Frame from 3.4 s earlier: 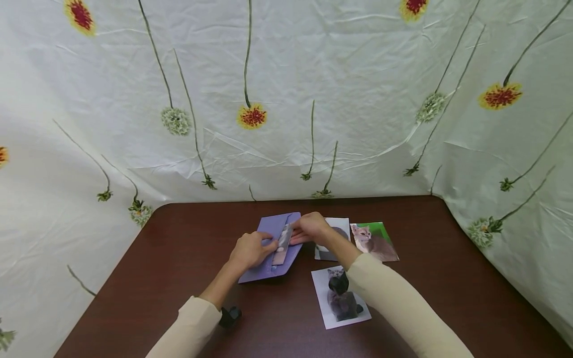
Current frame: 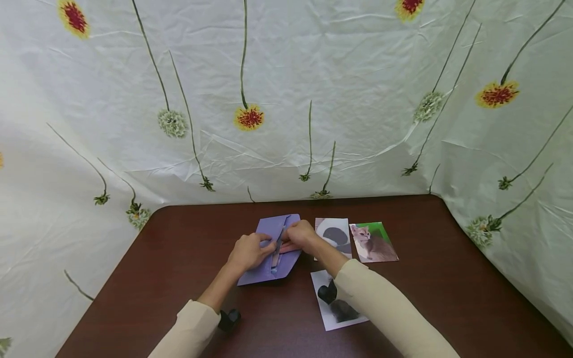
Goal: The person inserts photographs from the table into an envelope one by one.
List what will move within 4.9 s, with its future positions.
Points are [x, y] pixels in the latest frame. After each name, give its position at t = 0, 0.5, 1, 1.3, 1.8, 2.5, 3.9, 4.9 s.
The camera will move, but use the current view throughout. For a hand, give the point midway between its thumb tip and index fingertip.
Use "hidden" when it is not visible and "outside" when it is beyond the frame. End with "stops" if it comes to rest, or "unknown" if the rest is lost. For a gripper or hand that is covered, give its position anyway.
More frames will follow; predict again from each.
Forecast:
right hand: [271, 238] [280, 230] [302, 222] [316, 223] [338, 222] [368, 226] [380, 239] [379, 234]

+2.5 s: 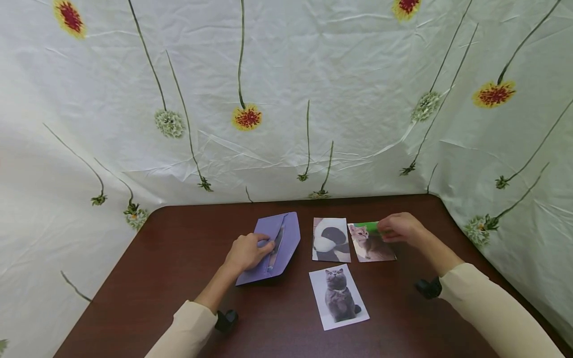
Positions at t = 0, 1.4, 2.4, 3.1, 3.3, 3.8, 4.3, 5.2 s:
right hand: [366, 225] [378, 239] [377, 234] [373, 223] stops

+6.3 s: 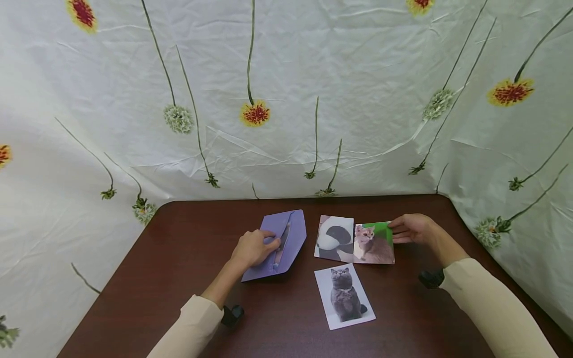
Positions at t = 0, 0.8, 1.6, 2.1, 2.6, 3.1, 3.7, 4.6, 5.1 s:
tan cat photograph with green background: [373, 243] [381, 241] [370, 233] [351, 231] [327, 227] [309, 234] [302, 239] [292, 242] [288, 243]
right hand: [375, 226] [382, 222] [371, 215] [354, 212] [332, 210] [314, 215] [307, 219] [295, 220] [288, 222]

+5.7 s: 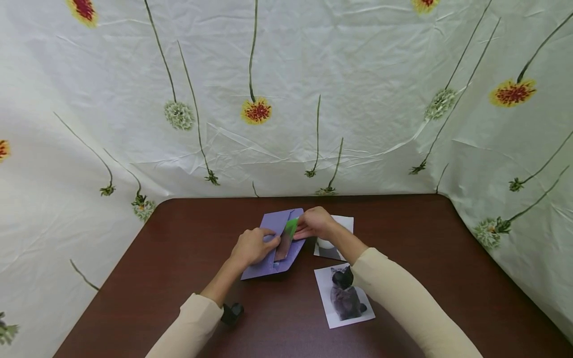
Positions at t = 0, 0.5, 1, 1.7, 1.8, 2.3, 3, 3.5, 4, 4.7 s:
right hand: [284, 222] [278, 225] [278, 227] [274, 231] [274, 232] [276, 234] [276, 235] [276, 236] [276, 235] [282, 227]

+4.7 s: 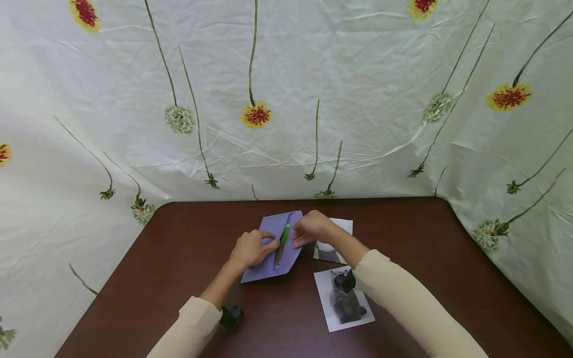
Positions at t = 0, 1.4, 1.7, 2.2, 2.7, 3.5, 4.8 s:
right hand: [282, 230] [335, 230] [343, 233] [350, 225] [344, 221] stops

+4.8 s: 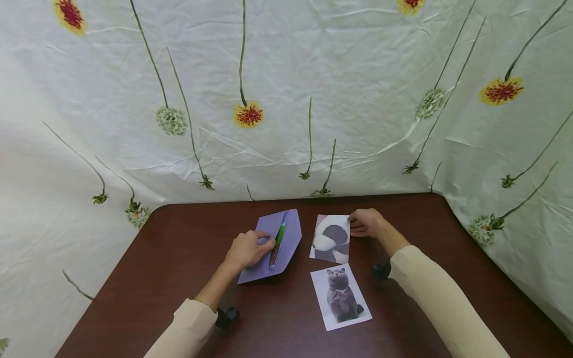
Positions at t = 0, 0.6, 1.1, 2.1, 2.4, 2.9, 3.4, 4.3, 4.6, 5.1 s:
black-and-white animal photograph: [330, 238] [328, 234] [334, 228] [323, 224] [310, 229] [299, 236] [293, 240] [286, 241] stops
right hand: [336, 219] [335, 216] [341, 210] [330, 206] [317, 207] [305, 215] [299, 219] [290, 221] [289, 225] [286, 226]

